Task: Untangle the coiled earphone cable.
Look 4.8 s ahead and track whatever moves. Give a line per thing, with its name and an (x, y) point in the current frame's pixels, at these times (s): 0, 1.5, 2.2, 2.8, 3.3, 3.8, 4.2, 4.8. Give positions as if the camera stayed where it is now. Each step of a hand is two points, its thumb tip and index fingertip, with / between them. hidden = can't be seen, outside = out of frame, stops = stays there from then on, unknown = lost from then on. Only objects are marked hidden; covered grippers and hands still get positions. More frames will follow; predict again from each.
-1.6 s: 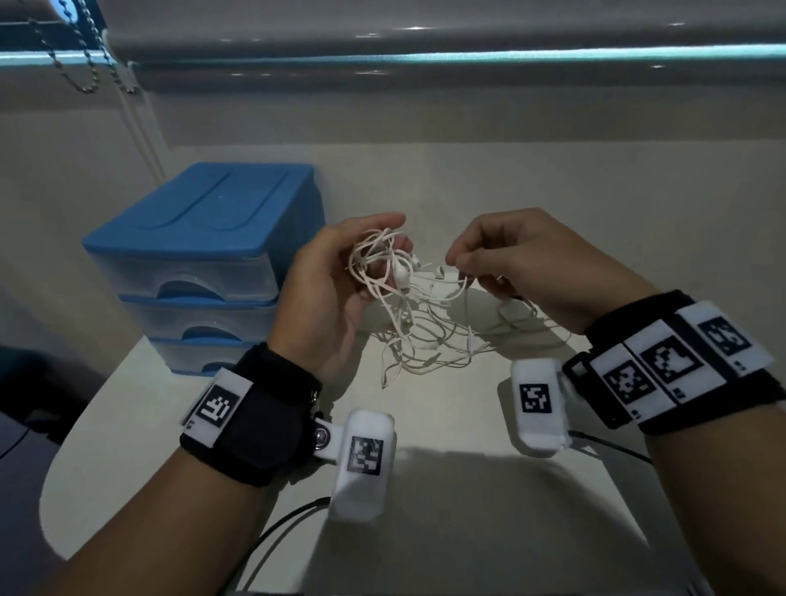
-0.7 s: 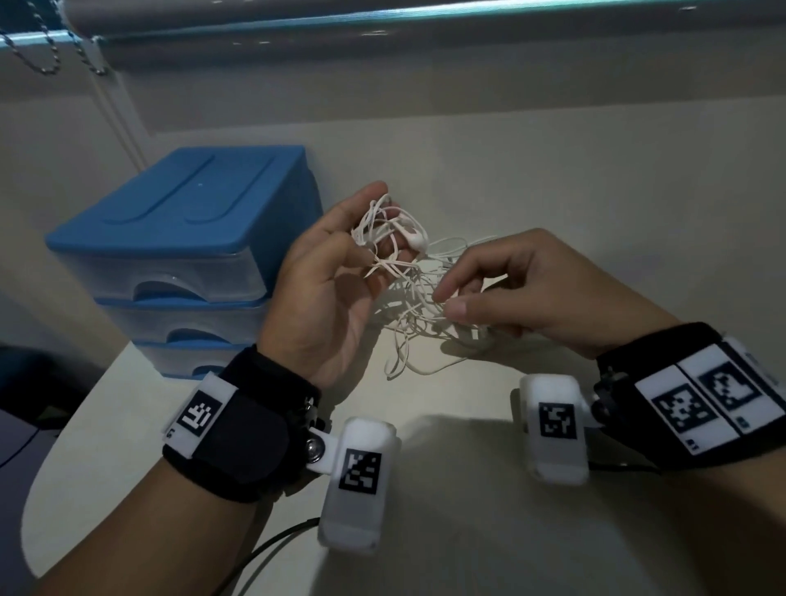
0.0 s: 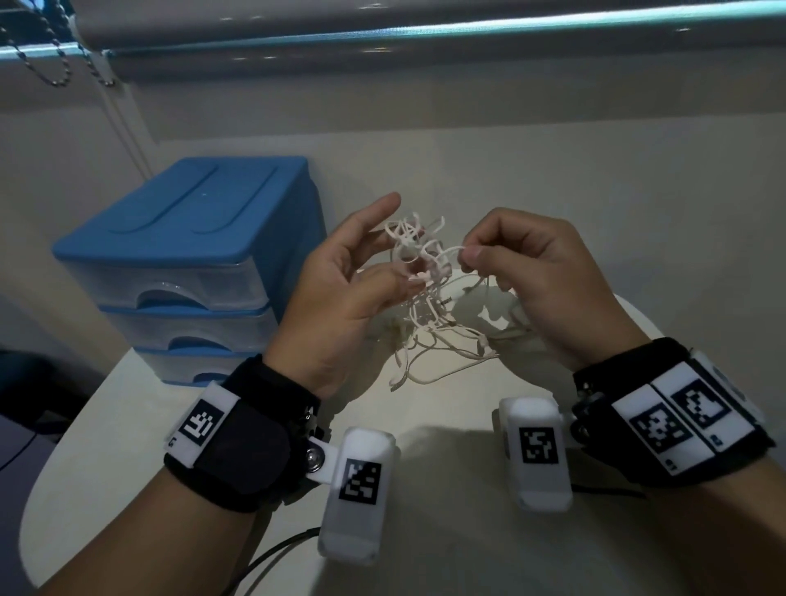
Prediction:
tangled white earphones: (427, 285) (431, 321) (424, 324) (421, 326) (424, 321) (424, 329) (421, 321) (428, 309)
left hand: (413, 281)/(397, 200) (438, 288)/(434, 279) (414, 255)/(419, 265) (422, 257)/(436, 271) (413, 256)/(437, 253) (416, 259)/(433, 256) (400, 253)/(419, 245) (452, 324)/(441, 242)
right hand: (465, 255)/(469, 268) (441, 279)/(439, 273) (434, 274)/(434, 295) (475, 197)/(475, 223) (511, 193)/(513, 217) (436, 257)/(432, 249) (430, 303)/(463, 272) (463, 231)/(452, 266)

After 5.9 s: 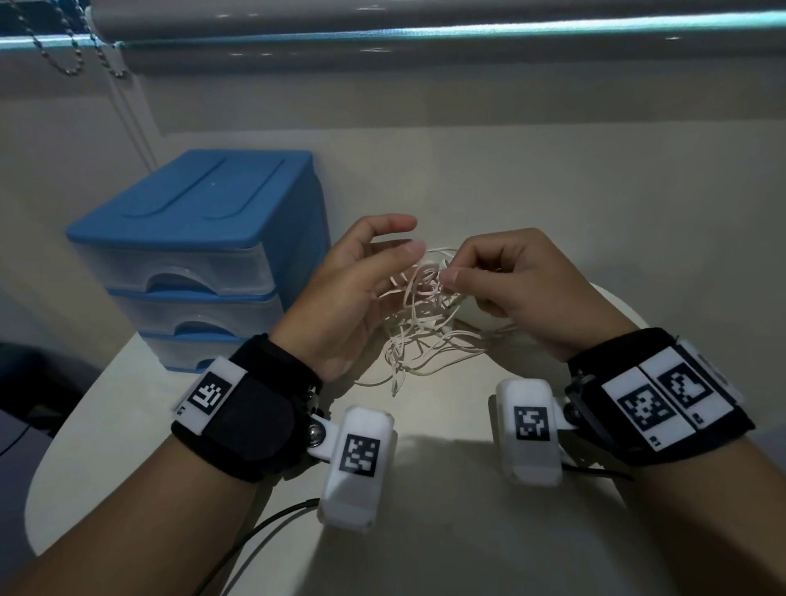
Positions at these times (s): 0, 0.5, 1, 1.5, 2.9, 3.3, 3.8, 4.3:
left hand: (427, 250)/(421, 223) (423, 276)/(425, 249) (408, 264)/(416, 245) (417, 260)/(422, 261) (394, 232)/(400, 233) (392, 229)/(400, 227) (383, 235)/(413, 246) (450, 294)/(438, 295)
right hand: (442, 275)/(454, 293) (514, 210)/(523, 231) (571, 182)/(574, 205) (508, 193)/(514, 215) (478, 270)/(472, 269) (440, 319)/(445, 327) (460, 265)/(455, 273) (465, 252)/(463, 263)

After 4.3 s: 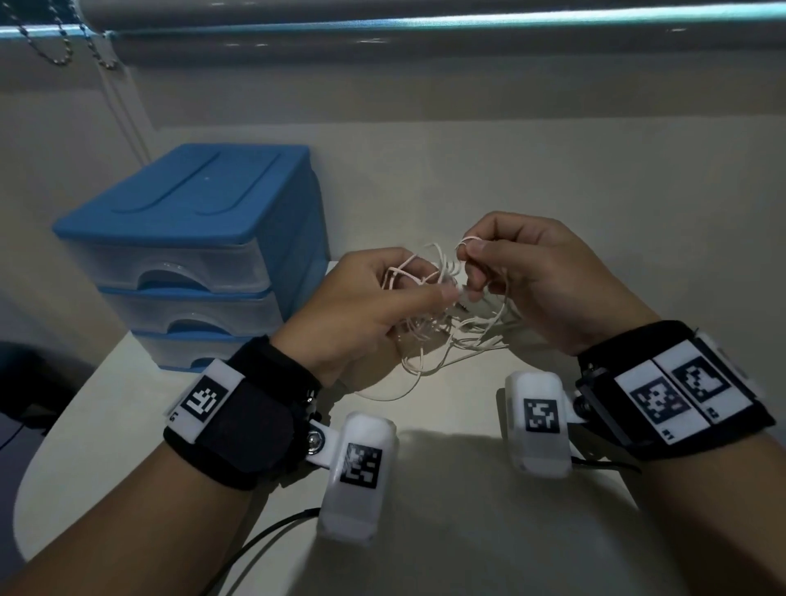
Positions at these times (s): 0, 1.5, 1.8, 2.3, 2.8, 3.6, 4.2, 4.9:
tangled white earphones: (432, 310) (434, 293) (435, 293) (433, 296) (427, 290) (422, 292) (427, 287) (427, 287)
left hand: (449, 291)/(437, 293) (431, 265)/(415, 281) (428, 268)/(421, 284) (433, 242)/(404, 262) (431, 258)/(426, 266) (424, 259)/(427, 263) (420, 254)/(420, 265) (411, 246)/(409, 268)
right hand: (465, 249)/(463, 260) (509, 193)/(504, 200) (562, 161)/(540, 175) (506, 191)/(492, 205) (569, 171)/(554, 183) (432, 277)/(435, 305) (542, 205)/(540, 202) (574, 171)/(583, 179)

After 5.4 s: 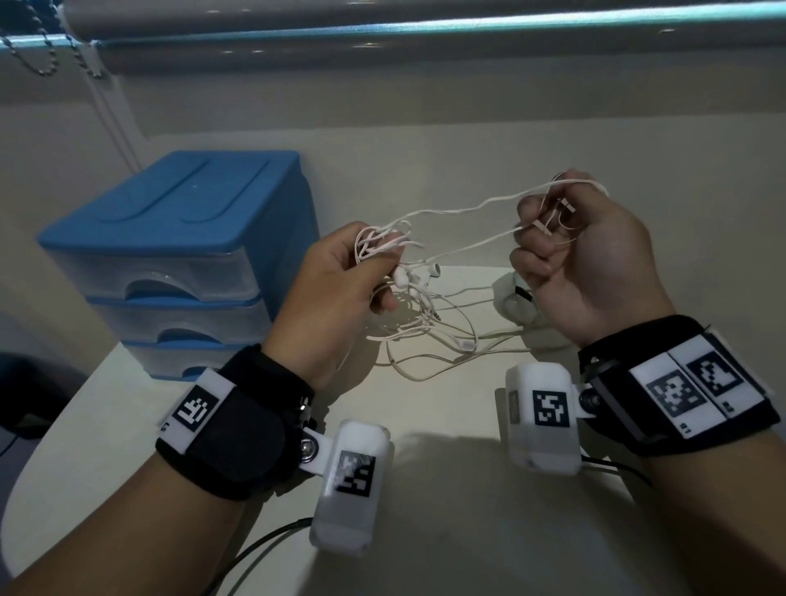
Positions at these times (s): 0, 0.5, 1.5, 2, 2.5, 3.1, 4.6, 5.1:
tangled white earphones: (415, 288) (418, 281) (414, 295) (411, 291) (436, 293) (447, 293) (422, 306) (427, 302)
left hand: (397, 248)/(394, 265) (397, 243)/(414, 255) (400, 259)/(408, 248) (413, 273)/(418, 249) (413, 265)/(412, 228) (380, 231)/(389, 262) (403, 259)/(403, 246) (417, 262)/(417, 244)
right hand: (549, 194)/(571, 192) (559, 175)/(559, 180) (499, 193)/(489, 263) (413, 278)/(433, 234) (463, 228)/(470, 229) (511, 241)/(510, 237) (432, 278)/(436, 289) (446, 257)/(434, 256)

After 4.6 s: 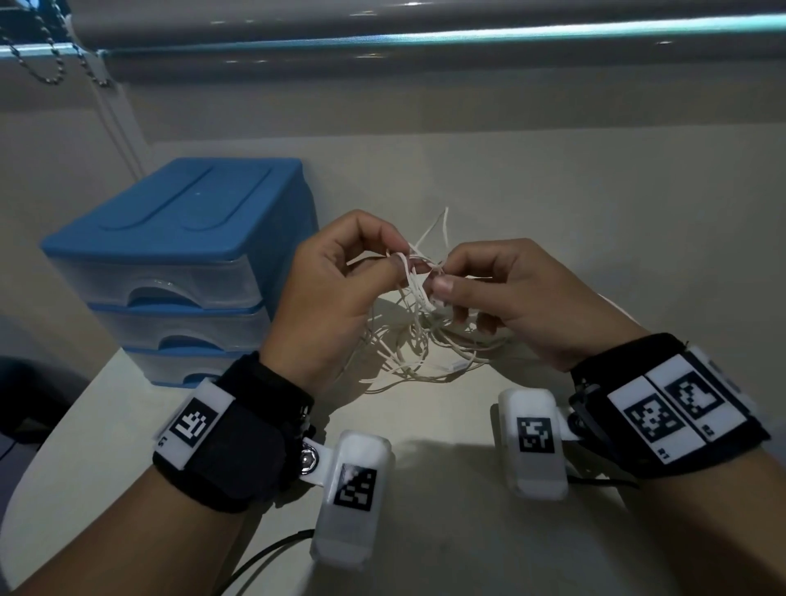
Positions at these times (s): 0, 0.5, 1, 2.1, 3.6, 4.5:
tangled white earphones: (424, 313) (429, 309) (431, 310) (431, 312) (433, 316) (444, 324)
left hand: (405, 267)/(405, 254) (419, 270)/(419, 252) (419, 278)/(422, 250) (424, 268)/(429, 254) (425, 280)/(421, 273) (416, 274)/(424, 289)
right hand: (434, 285)/(438, 297) (448, 264)/(436, 263) (458, 253)/(450, 245) (447, 284)/(438, 267) (443, 275)/(467, 277) (511, 244)/(499, 230)

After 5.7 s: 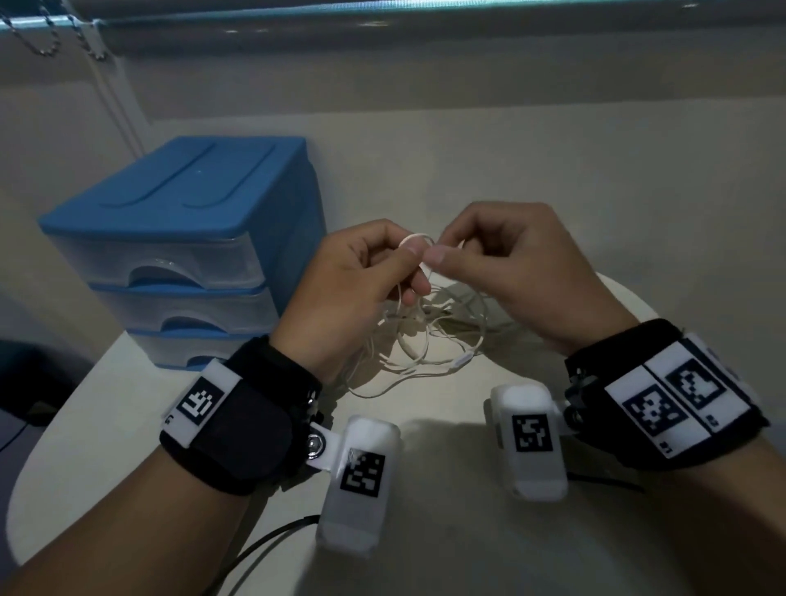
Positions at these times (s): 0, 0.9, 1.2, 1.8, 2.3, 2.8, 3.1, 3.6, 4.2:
tangled white earphones: (427, 315) (427, 311) (426, 311) (439, 303) (429, 316) (451, 303) (449, 316) (445, 321) (457, 314)
left hand: (420, 248)/(428, 262) (403, 233)/(430, 249) (392, 221)/(427, 239) (413, 257)/(437, 262) (418, 243)/(436, 244) (402, 218)/(440, 235) (379, 210)/(422, 228) (403, 222)/(441, 253) (428, 257)/(440, 272)
right hand: (425, 249)/(446, 261) (505, 187)/(529, 200) (440, 263)/(449, 288) (610, 140)/(618, 164) (449, 246)/(455, 271) (537, 162)/(535, 186) (578, 157)/(573, 170) (475, 214)/(486, 211) (582, 159)/(575, 171)

